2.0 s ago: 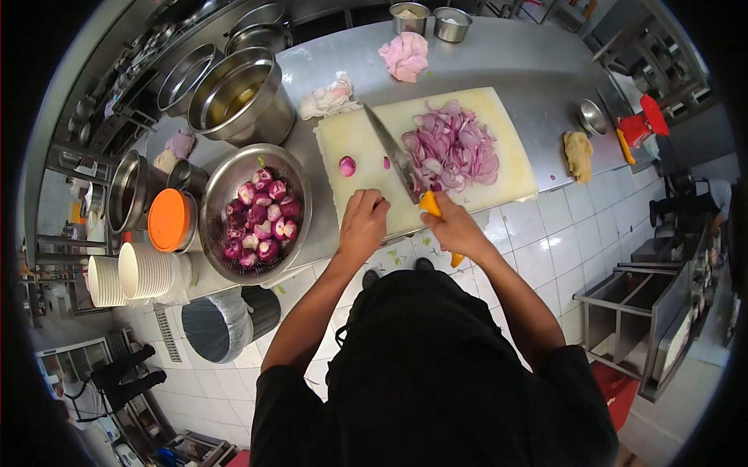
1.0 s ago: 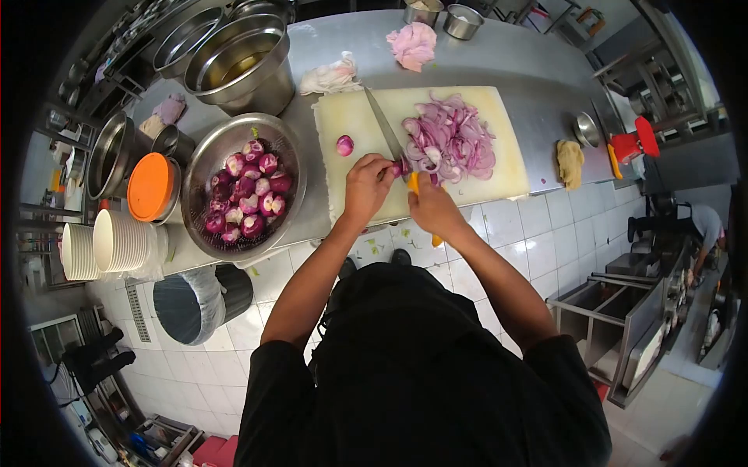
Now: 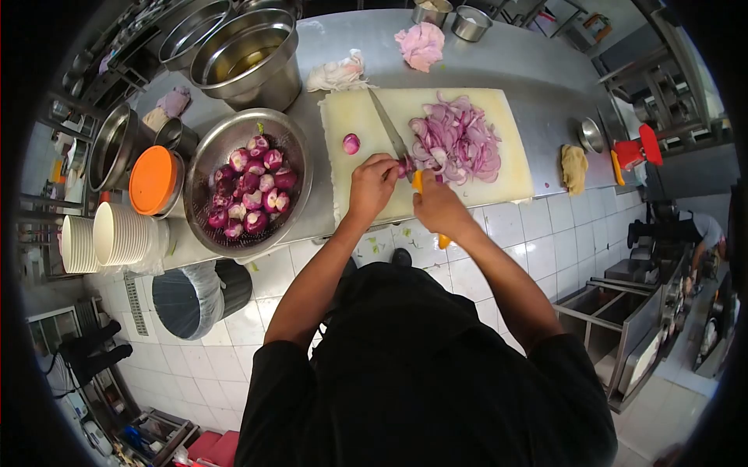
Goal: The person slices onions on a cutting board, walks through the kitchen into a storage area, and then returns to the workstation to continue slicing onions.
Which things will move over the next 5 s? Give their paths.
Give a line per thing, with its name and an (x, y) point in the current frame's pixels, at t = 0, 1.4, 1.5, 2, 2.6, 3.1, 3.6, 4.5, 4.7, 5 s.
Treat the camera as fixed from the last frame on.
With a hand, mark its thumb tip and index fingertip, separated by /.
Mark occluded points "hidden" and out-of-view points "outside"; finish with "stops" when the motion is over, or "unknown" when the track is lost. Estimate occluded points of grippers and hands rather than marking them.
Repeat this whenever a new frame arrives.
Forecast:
small red onion half: (351, 144) (351, 144) (351, 144) (351, 144) (351, 144) (351, 144) (354, 146) (389, 165) stops
left hand: (396, 168)/(396, 163) (396, 167)/(396, 170) (396, 168)/(396, 169) (395, 167)/(397, 168) (394, 168)/(396, 170) (394, 168)/(397, 170) (366, 148)/(361, 142) (385, 168)/(385, 163) stops

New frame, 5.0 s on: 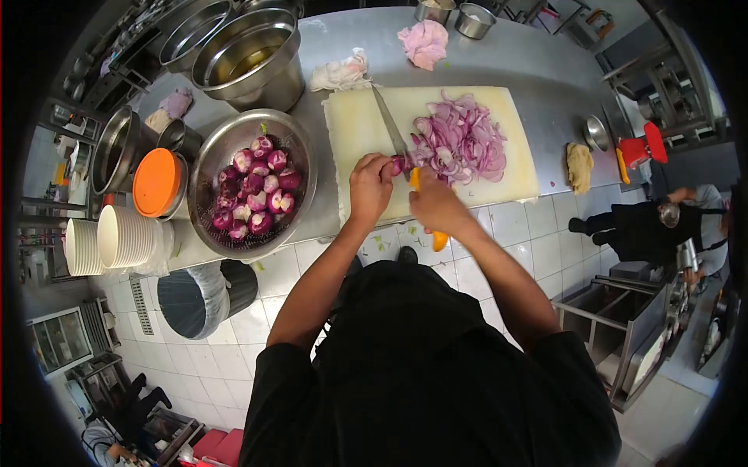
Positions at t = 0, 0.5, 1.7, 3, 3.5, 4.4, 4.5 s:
chef's knife with orange handle: (403, 153) (399, 150) (407, 154) (399, 157) (401, 165) (401, 168) (420, 162)
left hand: (389, 166)/(390, 161) (386, 168)/(389, 165) (392, 170)/(392, 168) (392, 170)/(394, 172) (391, 169)/(393, 170) (288, 193)/(287, 171) (287, 196)/(287, 169)
right hand: (413, 192)/(420, 181) (411, 192)/(417, 181) (424, 193)/(430, 177) (413, 201)/(420, 190) (416, 208)/(424, 199) (418, 208)/(425, 198) (432, 196)/(439, 185)

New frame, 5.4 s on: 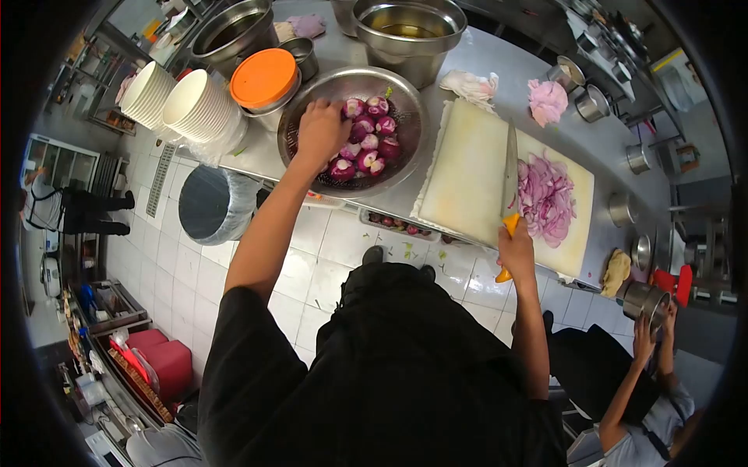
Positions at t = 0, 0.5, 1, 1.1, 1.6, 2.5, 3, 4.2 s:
chef's knife with orange handle: (511, 196) (510, 194) (509, 191) (509, 191) (499, 183) (485, 175) (518, 179) (507, 192)
peeled red onion: hidden hidden (459, 131) (477, 165) (481, 184) (482, 183) (501, 178) hidden
left hand: (345, 126)/(344, 99) (384, 114)/(383, 96) (460, 144)/(465, 117) (473, 175)/(480, 149) (479, 193)/(481, 177) (479, 194)/(483, 175) (477, 159)/(490, 139) (488, 198)/(492, 184)
right hand: (503, 230)/(512, 223) (503, 230)/(512, 225) (502, 228)/(513, 221) (502, 227)/(513, 220) (499, 225)/(511, 217) (485, 213)/(495, 207) (512, 218)/(520, 212) (504, 229)/(514, 223)

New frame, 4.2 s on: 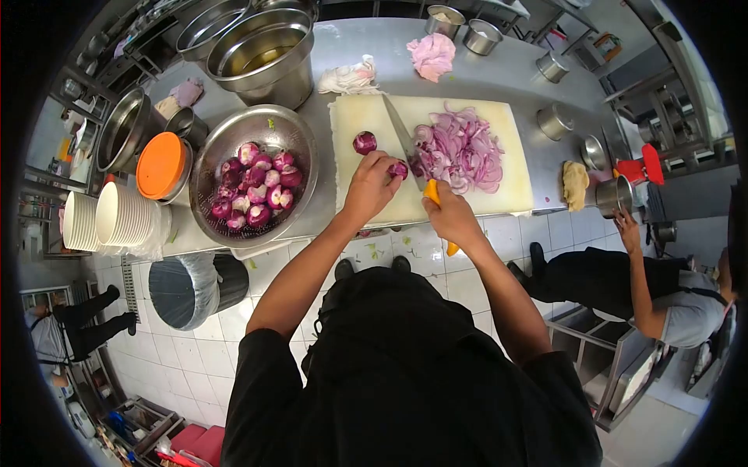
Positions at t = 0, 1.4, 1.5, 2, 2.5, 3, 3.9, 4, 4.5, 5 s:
chef's knife with orange handle: (416, 163) (415, 158) (419, 159) (447, 153) (449, 151) (448, 146) (437, 148) (445, 148) (457, 147) (458, 146)
peeled red onion: (399, 170) (406, 172) (406, 171) (431, 164) (436, 160) (435, 161) (431, 160) (433, 161) (433, 162) (443, 161)
left hand: (398, 179)/(396, 164) (402, 174)/(402, 165) (404, 174)/(403, 165) (429, 168)/(427, 159) (433, 163)/(431, 155) (431, 161)/(430, 154) (429, 157)/(429, 152) (430, 159)/(429, 154) (429, 161)/(429, 157) (440, 159)/(438, 155)
right hand: (429, 200)/(438, 189) (424, 199)/(429, 186) (431, 198)/(437, 187) (460, 192)/(464, 179) (461, 191)/(465, 179) (462, 186)/(465, 168) (449, 187)/(453, 173) (449, 188)/(458, 175) (460, 188)/(467, 171) (468, 186)/(471, 170)

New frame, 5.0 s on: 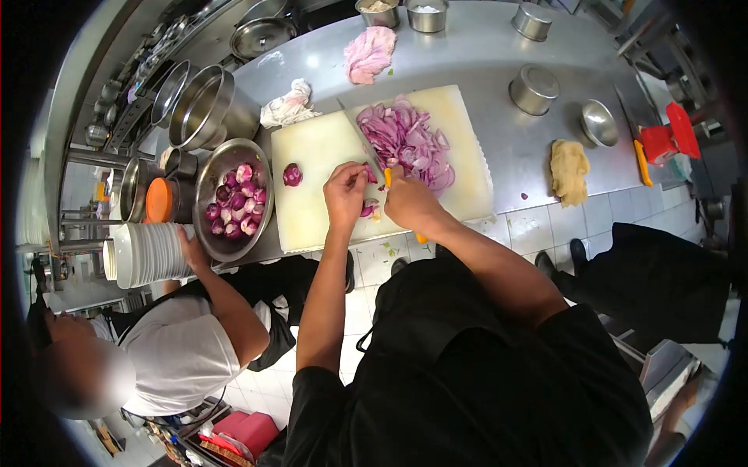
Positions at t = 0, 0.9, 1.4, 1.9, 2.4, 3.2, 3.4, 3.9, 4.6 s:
right hand: (391, 198)/(399, 179) (387, 207)/(394, 190) (388, 199)/(398, 176) (389, 212)/(399, 185) (385, 200)/(392, 182) (387, 208)/(392, 192) (383, 208)/(390, 189) (390, 216)/(397, 198) (388, 213)/(396, 193)

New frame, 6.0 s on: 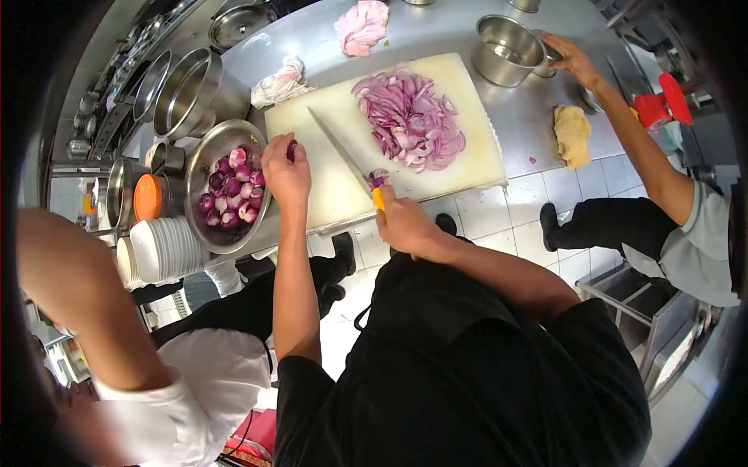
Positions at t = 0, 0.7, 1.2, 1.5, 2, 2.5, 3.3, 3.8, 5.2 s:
chef's knife with orange handle: (359, 173) (382, 144) (375, 145) (366, 132) (363, 138) (368, 142) (362, 140) (363, 141) (369, 135)
dark red onion: (291, 151) (356, 150) (361, 149) stops
left hand: (297, 148)/(290, 135) (360, 156)/(349, 141) (365, 157)/(356, 142) (365, 158)/(356, 144) (357, 153)/(354, 144) (357, 152)/(354, 145) (357, 153)/(355, 145) (357, 153)/(354, 145) (360, 152)/(362, 142)
right hand: (382, 215)/(387, 196) (400, 178)/(407, 167) (395, 184)/(404, 173) (386, 166)/(394, 154) (382, 176)/(388, 161) (393, 184)/(396, 168) (386, 182)/(391, 167) (390, 181)/(392, 165) (394, 172)/(397, 156)

